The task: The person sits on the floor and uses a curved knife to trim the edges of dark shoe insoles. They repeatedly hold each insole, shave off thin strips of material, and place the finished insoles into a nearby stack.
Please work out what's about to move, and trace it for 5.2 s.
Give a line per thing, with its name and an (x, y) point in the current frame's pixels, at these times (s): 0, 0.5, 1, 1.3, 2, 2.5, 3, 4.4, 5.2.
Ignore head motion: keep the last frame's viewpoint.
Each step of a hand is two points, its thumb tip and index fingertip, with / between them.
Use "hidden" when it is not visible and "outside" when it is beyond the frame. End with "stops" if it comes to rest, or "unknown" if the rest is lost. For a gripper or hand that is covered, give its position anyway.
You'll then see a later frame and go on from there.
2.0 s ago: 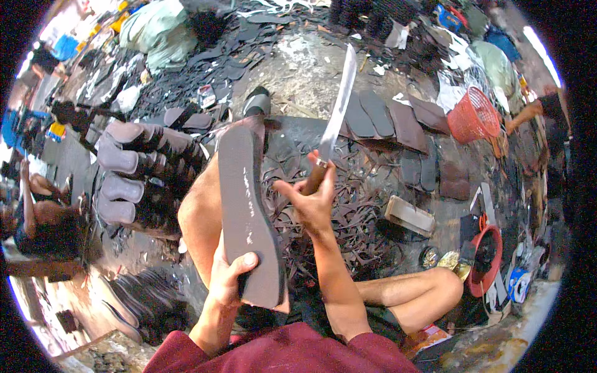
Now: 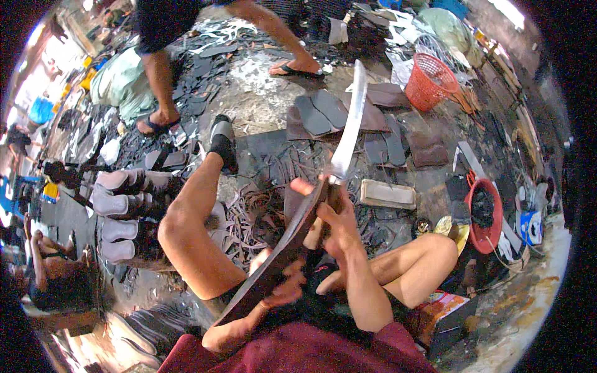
curved knife with wooden handle: (350, 135) (376, 124) (391, 131) (424, 147) (446, 146) (297, 132) (291, 275) (244, 270) (251, 147)
brown and gray insole with white writing: (278, 256) (299, 231) (302, 242) (315, 237) (333, 206) (258, 243) (213, 250) (224, 295) (212, 261)
left hand: (269, 255)/(293, 263) (288, 203)/(290, 201) (291, 197)/(291, 211) (305, 221)/(304, 220) (277, 280)/(281, 277) (254, 255)/(260, 244) (207, 248)/(212, 240) (225, 269)/(227, 258) (222, 250)/(241, 221)
right hand: (319, 204)/(328, 180) (305, 205)/(319, 190) (311, 202)/(325, 196) (336, 184)/(353, 185) (375, 141)/(377, 147) (303, 185)/(308, 166) (342, 288)/(332, 278) (298, 278)/(282, 264) (312, 204)/(304, 193)

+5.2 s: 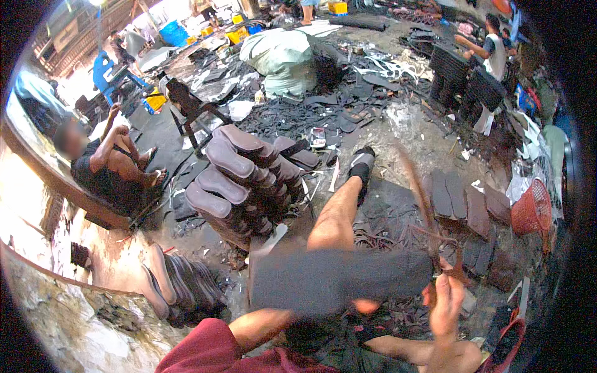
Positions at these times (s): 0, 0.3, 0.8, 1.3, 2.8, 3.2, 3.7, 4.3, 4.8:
curved knife with wooden handle: (423, 207) (406, 243) (375, 294) (367, 209) (315, 272) (420, 214) (382, 296) (440, 254) (482, 210)
brown and gray insole with white writing: (340, 280) (404, 230) (378, 252) (362, 258) (336, 320) (382, 232) (370, 253) (379, 264) (426, 246)
left hand: (365, 278)/(381, 260) (415, 236)/(414, 232) (370, 284)/(370, 274) (366, 303)/(362, 283) (352, 299)/(355, 290) (389, 247)/(390, 236) (366, 277)/(369, 268) (354, 237)/(361, 227) (373, 242)/(368, 220)
right hand: (442, 277)/(436, 265) (422, 307)/(435, 287) (398, 338)/(404, 324) (383, 265)/(388, 249) (383, 288)/(369, 270) (415, 295)/(426, 272) (406, 338)/(411, 321) (466, 272)/(477, 262) (420, 260)/(421, 250)

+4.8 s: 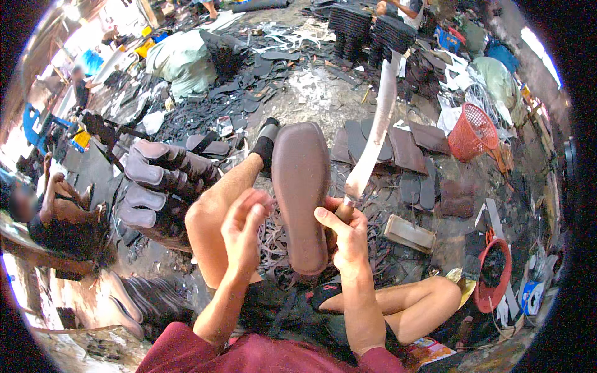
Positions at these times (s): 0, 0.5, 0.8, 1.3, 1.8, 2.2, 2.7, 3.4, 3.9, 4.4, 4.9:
curved knife with wooden handle: (375, 140) (383, 150) (356, 151) (363, 167) (368, 182) (364, 194) (382, 174) (361, 180) (362, 191) (364, 144) (339, 137)
brown and gray insole with white writing: (302, 196) (305, 210) (244, 190) (116, 318) (122, 319) stops
brown and gray insole with white markings: hidden hidden hidden (324, 239) (303, 242) (270, 257) (306, 239) (300, 233) (239, 221) (231, 235) (223, 237)
left hand: (259, 208)/(251, 188) (272, 228)/(281, 215) (255, 249)/(216, 212) (130, 321)/(116, 326) (291, 249)/(264, 217) (252, 219)/(258, 209) (293, 259)/(286, 238) (317, 243)/(294, 202) (263, 224)/(199, 213) (249, 251)/(228, 211) (254, 241)/(249, 226)
right hand: (315, 212)/(316, 201) (329, 182)/(328, 184) (319, 185)/(321, 182) (331, 231)/(346, 234) (318, 237)/(332, 233) (336, 248)/(342, 238) (333, 214)/(337, 203) (329, 220)/(323, 216) (307, 254)/(321, 230) (281, 237)/(288, 218) (264, 234)/(276, 218)

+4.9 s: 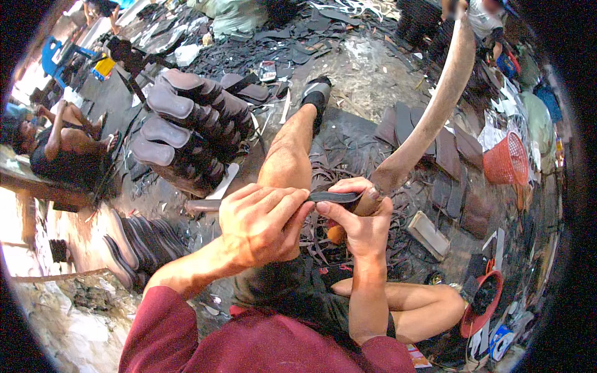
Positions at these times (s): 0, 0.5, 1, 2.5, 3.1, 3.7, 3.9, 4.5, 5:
curved knife with wooden handle: (429, 126) (411, 116) (403, 146) (286, 206) (257, 209) (435, 177) (463, 200) (350, 252) (334, 245)
brown and gray insole with white markings: (280, 200) (270, 198) (307, 154) (277, 240) (283, 243) (303, 276) (330, 181) (321, 185) (309, 194)
left hand: (308, 210)/(308, 191) (231, 203)/(227, 189) (237, 186)/(221, 138) (290, 210)/(298, 204) (303, 237)/(313, 227) (333, 244)/(346, 229) (351, 229)/(342, 196) (323, 190)/(321, 178) (309, 203)/(310, 194)
right hand: (319, 204)/(334, 188) (317, 189)/(330, 177) (368, 181)/(370, 189) (343, 249)/(338, 224) (334, 219)/(311, 194) (380, 248)/(396, 216) (381, 243)/(400, 226) (367, 306)/(373, 292) (360, 296)/(365, 280)

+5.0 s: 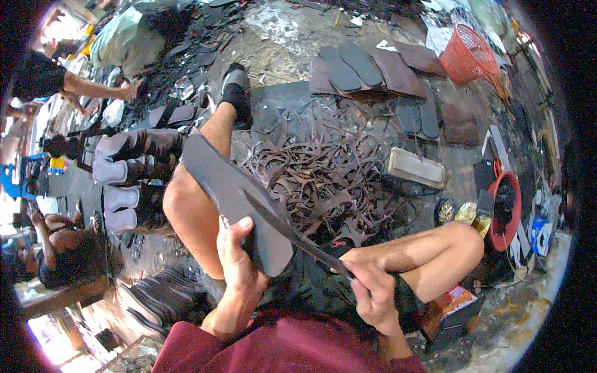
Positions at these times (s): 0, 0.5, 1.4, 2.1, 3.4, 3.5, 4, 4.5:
curved knife with wooden handle: (297, 238) (263, 225) (217, 211) (258, 245) (330, 239) (315, 244) (291, 253) (220, 146)
brown and gray insole with white markings: (238, 203) (228, 210) (234, 279) (226, 280) (234, 184) (234, 188) (224, 201) (230, 204)
left hand: (239, 214)/(243, 201) (235, 237)/(238, 220) (195, 224)/(209, 213) (223, 245)/(229, 230) (258, 205)/(272, 192) (253, 218)/(266, 203) (236, 233)/(250, 229) (259, 239)/(263, 229)
right hand: (350, 277)/(346, 261) (325, 257)/(315, 239) (293, 252)/(278, 236) (316, 254)/(300, 239) (366, 282)/(365, 264) (362, 279)/(357, 262) (349, 281)/(340, 266) (273, 198)/(264, 175)

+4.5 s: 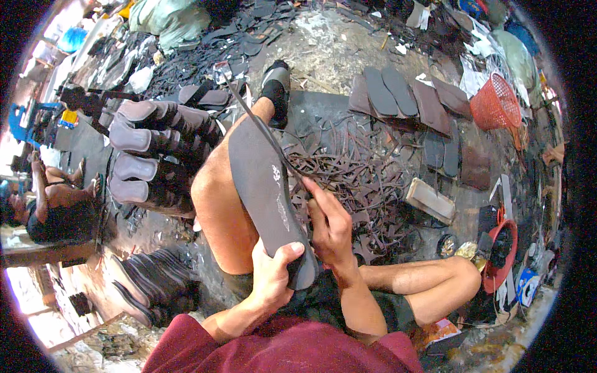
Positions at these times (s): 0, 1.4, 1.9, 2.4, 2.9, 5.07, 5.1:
curved knife with wooden handle: (271, 140) (498, 192) (503, 218) (416, 216) (449, 205) (266, 114) (266, 114)
brown and gray insole with white markings: (271, 200) (125, 278) hidden hidden hidden hidden hidden
pair of gray insoles on a brown sheet: (386, 93) (386, 93) (386, 93) (386, 93) (400, 106) (311, 199) (318, 202)
left hand: (297, 241)/(296, 231) (136, 278)/(128, 282) (109, 225)/(99, 225) (362, 87)/(360, 70) (383, 116)/(380, 116) (290, 249)/(268, 218) (291, 252)/(270, 220)
right hand: (311, 203)/(309, 179) (472, 229)/(464, 200) (479, 243)/(479, 235) (408, 243)/(407, 245) (427, 230)/(445, 222) (305, 196)/(308, 173) (306, 183)/(308, 160)

